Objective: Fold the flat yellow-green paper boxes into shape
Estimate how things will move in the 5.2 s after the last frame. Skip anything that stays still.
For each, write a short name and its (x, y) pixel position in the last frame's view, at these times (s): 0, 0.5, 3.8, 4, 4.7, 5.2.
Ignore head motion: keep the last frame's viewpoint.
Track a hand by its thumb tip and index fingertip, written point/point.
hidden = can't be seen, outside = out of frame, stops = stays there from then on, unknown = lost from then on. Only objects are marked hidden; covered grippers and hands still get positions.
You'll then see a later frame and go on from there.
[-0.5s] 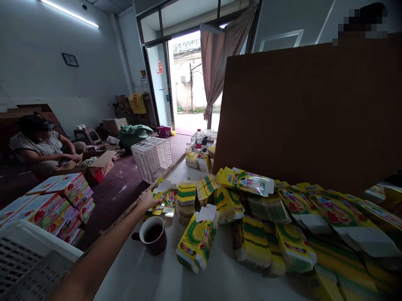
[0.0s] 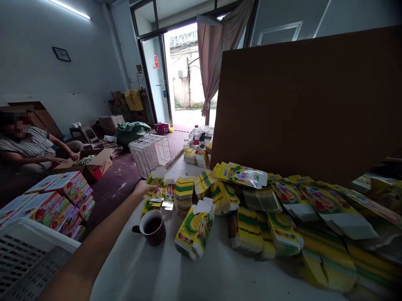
bunch of flat yellow-green paper boxes: (158, 192) (207, 227) outside hidden hidden outside
left hand: (157, 180)/(154, 183) (208, 230)/(205, 214) unknown

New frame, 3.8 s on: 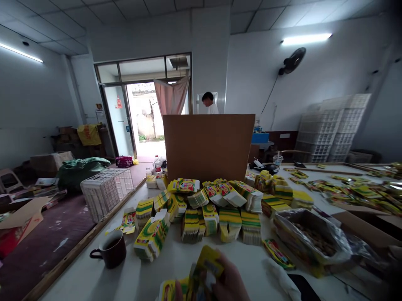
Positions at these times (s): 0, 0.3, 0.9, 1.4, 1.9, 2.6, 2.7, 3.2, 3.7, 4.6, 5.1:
bunch of flat yellow-green paper boxes: (202, 274) (203, 291) (174, 280) (176, 296) outside outside outside (174, 298) outside outside outside
flat yellow-green paper box: hidden hidden hidden hidden outside (185, 299) (193, 281) (204, 249) (175, 273) (189, 248) (184, 279)
small crumpled white tissue: hidden hidden hidden hidden (196, 257) (202, 262) (214, 258) (234, 261) (205, 290) (213, 261) (220, 295)
right hand: (205, 270)/(205, 261) (214, 286)/(205, 278) outside (224, 259)/(221, 255) (194, 256)/(190, 242) (200, 258)/(198, 254) (211, 254)/(210, 247) (233, 258)/(238, 250) (206, 291)/(206, 274) (207, 255)/(204, 239) (217, 284)/(211, 293)

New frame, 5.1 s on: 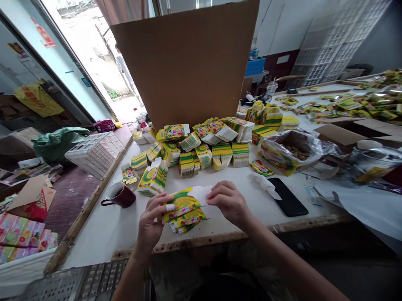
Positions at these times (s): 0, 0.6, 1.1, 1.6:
bunch of flat yellow-green paper boxes: (187, 220) (192, 213) (194, 210) (197, 203)
flat yellow-green paper box: (185, 202) (197, 205) hidden hidden
small crumpled white tissue: (216, 204) (223, 222) (217, 203) (232, 199)
left hand: (169, 212)/(175, 209) (186, 234)/(182, 202) (184, 220)/(179, 200) (204, 214)/(200, 192)
right hand: (213, 199)/(209, 206) (218, 216)/(224, 208) (218, 200)/(216, 193) (230, 195)/(230, 189)

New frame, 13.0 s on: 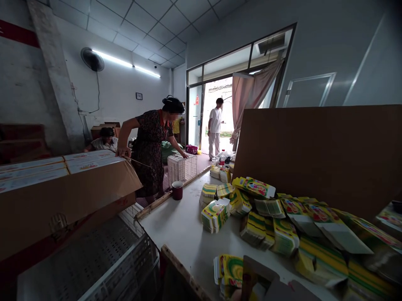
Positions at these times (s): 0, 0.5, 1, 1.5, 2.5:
flat yellow-green paper box: hidden hidden (217, 281) (228, 297) outside

